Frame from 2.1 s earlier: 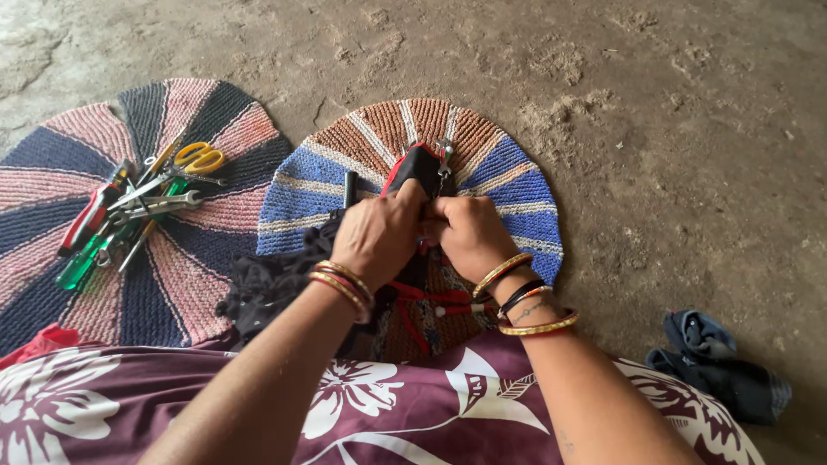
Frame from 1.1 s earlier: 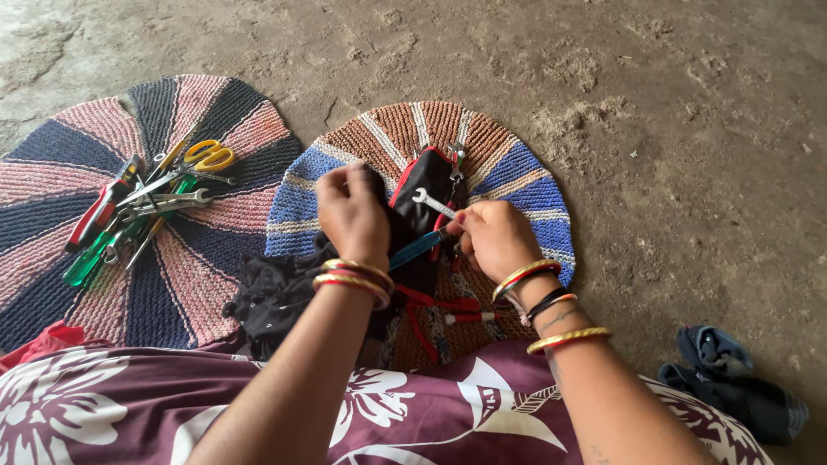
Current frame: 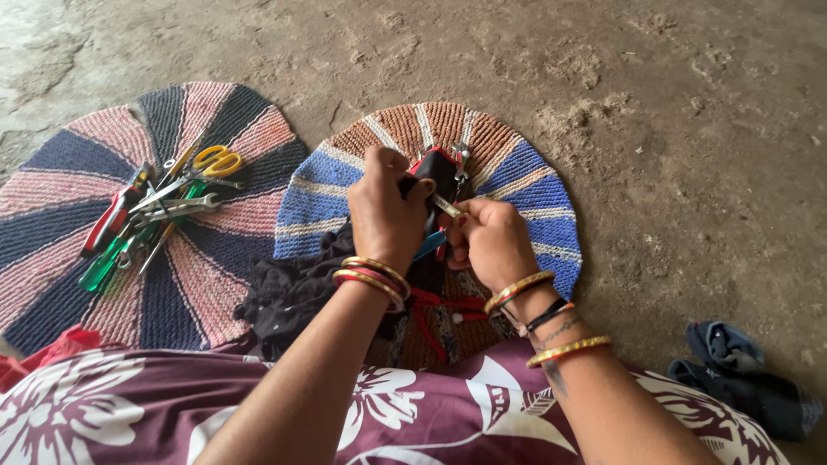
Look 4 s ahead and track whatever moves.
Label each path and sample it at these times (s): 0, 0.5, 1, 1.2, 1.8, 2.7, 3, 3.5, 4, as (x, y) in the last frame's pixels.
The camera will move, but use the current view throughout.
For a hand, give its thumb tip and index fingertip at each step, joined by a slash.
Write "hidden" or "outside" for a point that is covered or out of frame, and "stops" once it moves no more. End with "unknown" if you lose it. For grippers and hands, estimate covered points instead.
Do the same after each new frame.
small silver spanner: (445, 205) (455, 197) (455, 184) (451, 187) (437, 197) (474, 192) (483, 195) (478, 195) (461, 183)
black cloth with white dots: (300, 291) (292, 292) (289, 292) (298, 290) (285, 300) (305, 296) (304, 293) (308, 292) (288, 298)
left hand: (427, 179)/(399, 162) (429, 196)/(414, 190) (415, 191)/(401, 186) (431, 185)/(420, 178) (392, 165)/(369, 169) (452, 180)/(429, 175) (455, 203)/(444, 190) (448, 185)/(447, 178) (366, 143)/(370, 154)
right hand: (463, 216)/(446, 225) (481, 189)/(465, 187) (458, 200)/(464, 196) (456, 199)/(464, 198) (466, 211)/(449, 205) (503, 179)/(500, 173) (515, 169)/(512, 163) (508, 179)/(502, 179) (491, 195)/(482, 204)

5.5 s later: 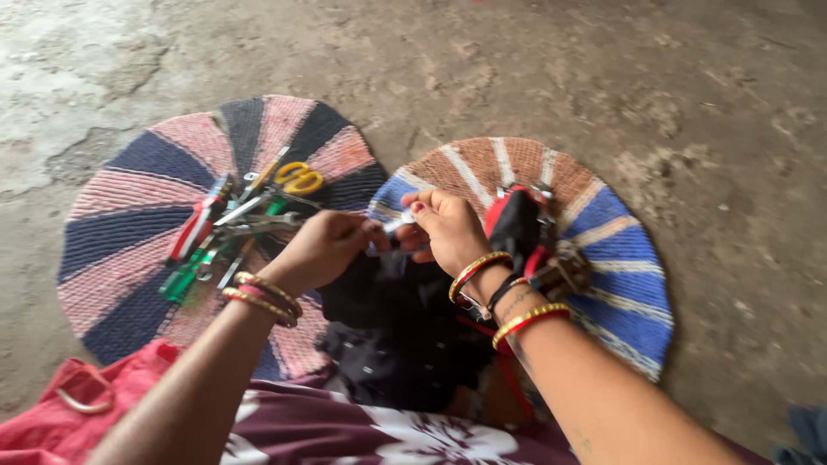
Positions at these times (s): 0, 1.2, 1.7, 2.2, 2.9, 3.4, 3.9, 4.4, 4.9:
small silver spanner: (395, 223) (196, 192) stops
black fabric piece with red trim: (516, 226) (483, 272) (492, 270) (436, 277) (443, 248) stops
silver adjustable wrench: hidden hidden hidden (480, 199) (482, 200) (480, 219) (540, 265) hidden hidden
left hand: (378, 228)/(381, 245) (386, 201)/(379, 179) (411, 206)/(408, 195) (389, 201)/(388, 192) (383, 203)/(376, 186) (390, 199)/(388, 191) (517, 228)/(509, 214) (527, 184)/(521, 212) (531, 206)/(526, 218)
right hand: (415, 206)/(405, 208) (476, 224)/(486, 204) (493, 228)/(518, 200) (411, 235)/(405, 221) (473, 217)/(511, 197) (481, 234)/(490, 242) (524, 262)/(526, 273) (578, 260)/(558, 265) (569, 262)/(551, 261)

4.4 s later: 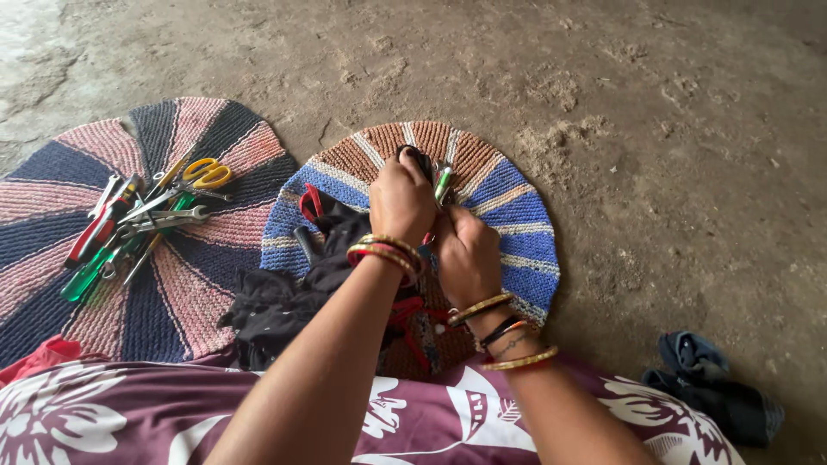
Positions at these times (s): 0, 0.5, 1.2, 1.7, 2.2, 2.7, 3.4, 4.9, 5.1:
black cloth with white dots: (295, 297) (293, 296) (281, 302) (286, 304) (294, 301) (290, 301) (294, 305) (277, 303) (280, 302)
silver adjustable wrench: hidden hidden (420, 204) (425, 224) hidden hidden hidden (416, 251) (408, 279)
left hand: (407, 155)/(412, 182) (416, 174)/(419, 187) (378, 167)/(395, 190) (415, 181)/(410, 182) (419, 192)/(425, 178) (413, 177)/(415, 162) (421, 184)/(420, 163) (383, 170)/(399, 198) (433, 196)/(437, 237)
right hand: (444, 214)/(435, 223) (439, 217)/(429, 220) (431, 218)/(425, 224) (427, 225)/(431, 227) (442, 227)/(435, 225) (442, 224)/(436, 223) (441, 218)/(431, 222) (422, 222)/(425, 217) (450, 206)/(440, 203)

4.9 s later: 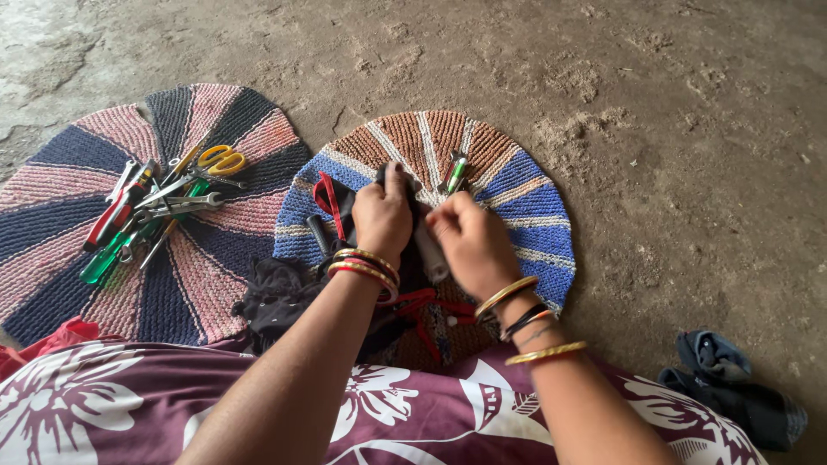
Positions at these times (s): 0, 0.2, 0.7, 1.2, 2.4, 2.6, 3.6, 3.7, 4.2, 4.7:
black cloth with white dots: (287, 294) (290, 293) (293, 293) (307, 290) (301, 293) (294, 292) (307, 297) (303, 295) (298, 300) (315, 299)
silver adjustable wrench: (428, 245) (419, 274) (481, 212) (483, 227) (482, 209) (479, 217) (487, 206) (474, 205) (474, 200) (486, 207)
left hand: (395, 162)/(411, 191) (446, 190)/(449, 231) (455, 187)/(456, 200) (481, 236)/(468, 276) (461, 232)/(449, 225) (446, 212)/(433, 236) (469, 193)/(462, 197) (449, 182)/(442, 186) (441, 193)/(440, 184) (479, 182)/(483, 173)
right hand: (434, 216)/(438, 211) (463, 200)/(453, 197) (491, 199)/(487, 193) (509, 187)/(504, 190) (518, 176)/(509, 189) (514, 191)/(507, 186) (522, 188)/(494, 184) (521, 193)/(493, 188) (522, 185)/(486, 178) (515, 187)/(474, 177)

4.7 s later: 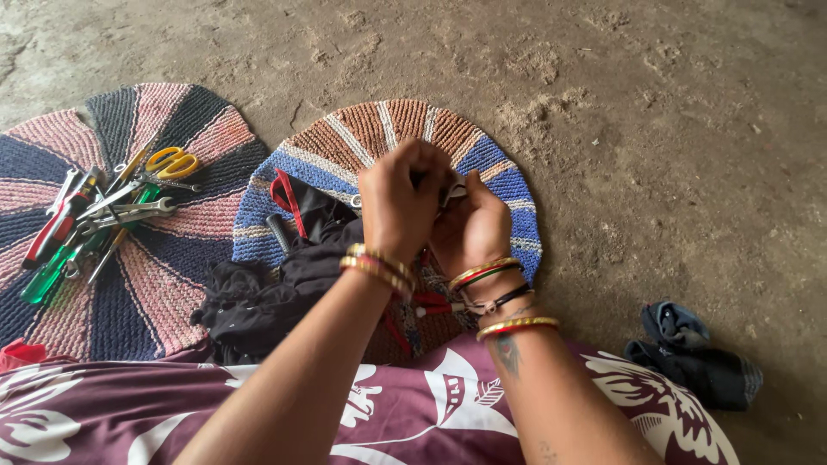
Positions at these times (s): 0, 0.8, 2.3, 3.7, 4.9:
black cloth with white dots: (271, 300) (268, 297) (250, 284) (260, 290) (234, 287)
silver adjustable wrench: (447, 194) (444, 187) (423, 216) (325, 218) (236, 194)
left hand: (436, 168)/(439, 159) (398, 172)/(400, 166) (368, 201)/(367, 192) (258, 224)/(269, 221) (225, 185)/(211, 183)
right hand: (477, 172)/(434, 164) (508, 168)/(463, 162) (474, 162)/(444, 176) (306, 197)/(302, 187) (227, 193)/(233, 187)

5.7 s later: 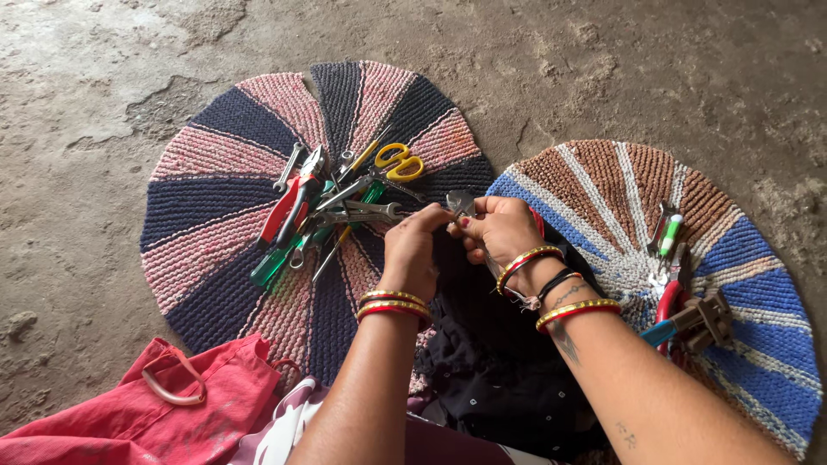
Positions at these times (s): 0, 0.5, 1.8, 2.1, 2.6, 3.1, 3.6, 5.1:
silver adjustable wrench: (470, 226) (484, 233) (468, 226) (468, 220) (470, 218) (473, 220) (476, 217) (315, 196)
left hand: (447, 211)/(448, 210) (467, 264)/(455, 237) (435, 210)/(413, 204) (440, 200)/(421, 193) (453, 202)/(428, 184) (455, 204)/(433, 183) (428, 211)/(400, 204) (378, 205)/(375, 202)
right hand: (460, 219)/(457, 215) (472, 219)/(471, 216) (460, 226)/(458, 223) (462, 226)/(462, 225) (468, 223)/(470, 221) (467, 224)/(471, 225) (468, 222)/(470, 219) (419, 162)/(399, 183)

